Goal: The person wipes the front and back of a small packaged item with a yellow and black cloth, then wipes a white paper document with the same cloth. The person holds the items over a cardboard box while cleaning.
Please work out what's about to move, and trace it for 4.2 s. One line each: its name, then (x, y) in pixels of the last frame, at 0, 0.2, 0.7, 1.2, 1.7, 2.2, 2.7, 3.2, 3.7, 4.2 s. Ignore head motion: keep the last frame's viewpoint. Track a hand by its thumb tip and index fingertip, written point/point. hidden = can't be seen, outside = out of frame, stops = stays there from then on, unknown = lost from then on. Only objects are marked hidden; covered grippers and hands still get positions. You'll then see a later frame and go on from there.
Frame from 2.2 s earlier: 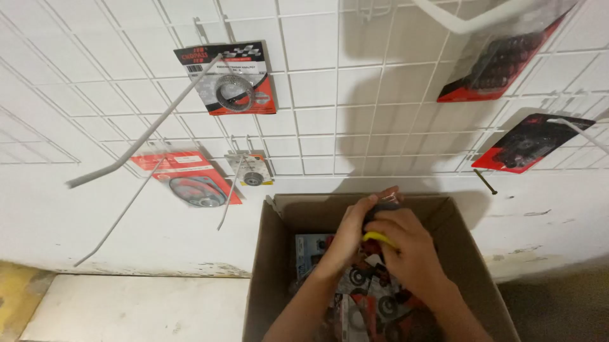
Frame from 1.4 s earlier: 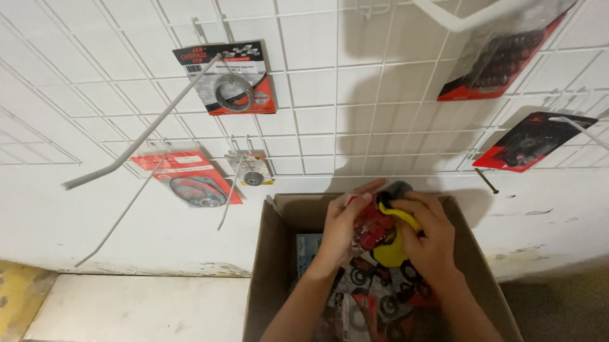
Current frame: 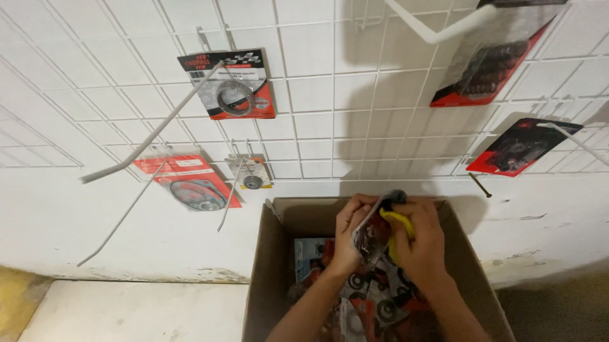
red blister pack of rollers: (373, 231) (377, 216) (361, 227) (361, 211) (352, 217) (370, 212) (361, 230) (351, 222) (382, 242) (395, 226)
yellow and black cloth: (398, 226) (363, 240) (388, 220) (357, 236) (385, 218) (356, 244) (381, 250) (384, 311) outside outside
left hand: (367, 206)/(380, 203) (360, 205)/(373, 202) (360, 202)/(373, 198) (352, 198)/(362, 196) (354, 200)/(362, 199) (359, 204)/(372, 204) (364, 206)/(378, 205) (339, 196)/(350, 191) (376, 227)/(384, 207) (372, 233)/(348, 171)
right hand: (398, 226)/(396, 211) (370, 259)/(360, 243) (394, 233)/(390, 214) (364, 260)/(356, 247) (394, 231)/(391, 212) (364, 243)/(364, 229) (388, 235)/(385, 214) (373, 285)/(374, 281) (385, 240)/(372, 222) (410, 242)/(424, 185)

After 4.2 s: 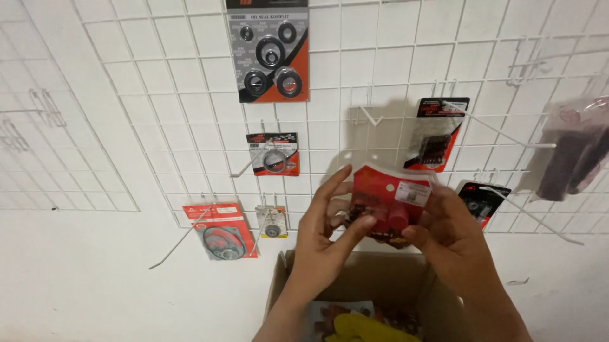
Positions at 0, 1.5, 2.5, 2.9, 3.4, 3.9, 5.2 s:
red blister pack of rollers: (390, 204) (373, 149) (372, 31) stops
yellow and black cloth: (369, 330) (369, 330) (369, 330) (369, 330) (394, 270) (402, 258) hidden
left hand: (372, 224)/(349, 168) (361, 162)/(335, 129) (370, 149)/(340, 113) (368, 191)/(372, 192) (331, 246)/(329, 240) (357, 241)/(336, 227) (356, 204)/(372, 194)
right hand: (408, 236)/(420, 182) (387, 162)/(409, 121) (399, 143)/(420, 107) (364, 240)/(365, 220) (359, 243)/(372, 233) (386, 227)/(377, 206) (371, 220)/(362, 189)

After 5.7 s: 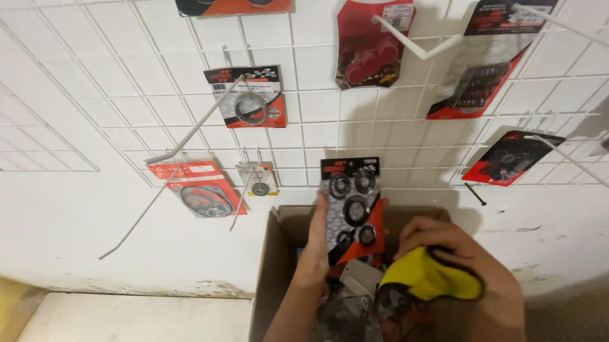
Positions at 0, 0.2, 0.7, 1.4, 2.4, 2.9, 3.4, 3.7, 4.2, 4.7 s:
yellow and black cloth: (428, 276) (391, 231) (407, 197) (410, 191) (400, 215) (384, 224) (418, 219) (402, 224) (452, 200) (425, 203)
black and orange oil seal pack: (352, 210) (374, 208) (381, 221) (376, 226) (380, 227) (373, 232) (379, 234) (382, 237) (394, 230) (393, 236)
left hand: (319, 191)/(364, 181) (379, 211)/(375, 201) (361, 202)/(377, 206) (343, 203)/(364, 211) (346, 212)/(380, 202) (344, 211)/(364, 202) (342, 221)/(352, 211) (352, 216)/(364, 212) (363, 209)/(400, 202) (366, 219)/(375, 213)
right hand: (422, 276)/(405, 251) (394, 211)/(425, 194) (403, 192)/(416, 164) (403, 198)/(409, 176) (380, 228)/(376, 199) (374, 228)/(372, 198) (410, 223)/(415, 190) (390, 241)/(385, 206) (431, 216)/(440, 184) (403, 230)/(407, 199)

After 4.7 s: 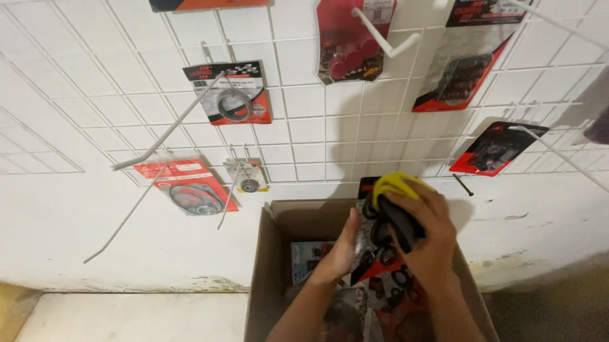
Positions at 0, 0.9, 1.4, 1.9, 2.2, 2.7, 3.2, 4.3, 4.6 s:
yellow and black cloth: (398, 204) (367, 232) (387, 210) (389, 212) (383, 215) (387, 211) (371, 234) (405, 201) (409, 197)
black and orange oil seal pack: (379, 231) (357, 208) (370, 222) (372, 225) (363, 218) (370, 223) (369, 216) (373, 229) (370, 229)
left hand: (351, 215)/(362, 208) (321, 197)/(353, 190) (337, 200)/(373, 194) (342, 205)/(372, 199) (331, 199)/(367, 196) (338, 204)/(366, 199) (334, 202)/(366, 219) (359, 208)/(387, 211) (347, 209)/(375, 206)
right hand: (386, 226)/(389, 195) (358, 260)/(344, 237) (383, 233)/(376, 203) (384, 238)/(376, 205) (379, 237)/(371, 207) (380, 229)/(377, 200) (361, 259)/(347, 238) (389, 210)/(391, 192) (403, 217)/(403, 187)

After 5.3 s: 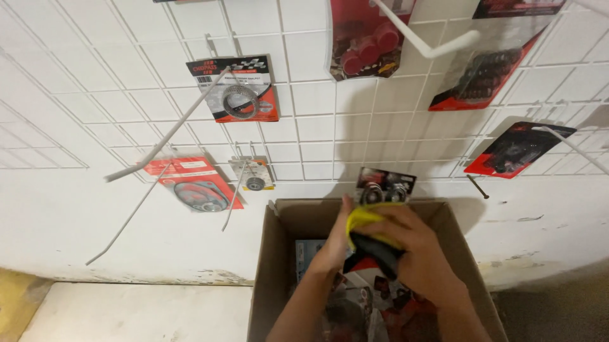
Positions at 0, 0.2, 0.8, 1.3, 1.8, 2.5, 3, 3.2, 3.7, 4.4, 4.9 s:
yellow and black cloth: (374, 239) (372, 230) (357, 254) (352, 247) (361, 228) (419, 190) (425, 188) (377, 208) (420, 183) (392, 193) (407, 184)
black and orange oil seal pack: (379, 217) (370, 215) (362, 208) (340, 196) (370, 203) (387, 230) (392, 229) (395, 221) (388, 231) (382, 231) (379, 225)
left hand: (342, 198)/(369, 227) (342, 198)/(374, 205) (333, 194)/(357, 192) (304, 194)/(338, 178) (342, 204)/(373, 198) (370, 215)/(387, 206) (366, 215)/(387, 207) (369, 217)/(394, 205) (365, 215)/(398, 202) (364, 218)/(392, 203) (357, 214)/(379, 201)
right hand: (372, 253)/(359, 232) (369, 244)/(362, 220) (365, 272)/(341, 254) (348, 268)/(335, 240) (340, 240)/(340, 211) (410, 198)/(411, 165) (421, 187)/(447, 157) (361, 224)/(366, 196) (412, 189)/(425, 161) (385, 207)/(385, 181) (407, 196)/(405, 165)

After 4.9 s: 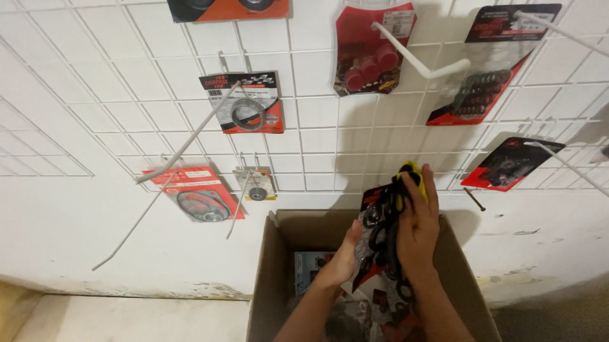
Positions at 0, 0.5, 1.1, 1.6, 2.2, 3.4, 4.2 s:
yellow and black cloth: (405, 195) (406, 198) (377, 211) (372, 207) (385, 206) (385, 213) (361, 219)
black and orange oil seal pack: (378, 236) (382, 238) (389, 235) (363, 224) (364, 224) (366, 228) (330, 208)
left hand: (357, 224)/(378, 212) (360, 227)/(386, 215) (370, 233)/(386, 221) (339, 215)/(366, 203) (337, 208)/(367, 197) (342, 209)/(373, 202) (295, 202)/(333, 190)
right hand: (406, 206)/(403, 176) (404, 209)/(404, 184) (372, 229)/(364, 212) (360, 230)/(361, 208) (383, 210)/(390, 180) (381, 222)/(380, 194) (352, 245)/(336, 224)

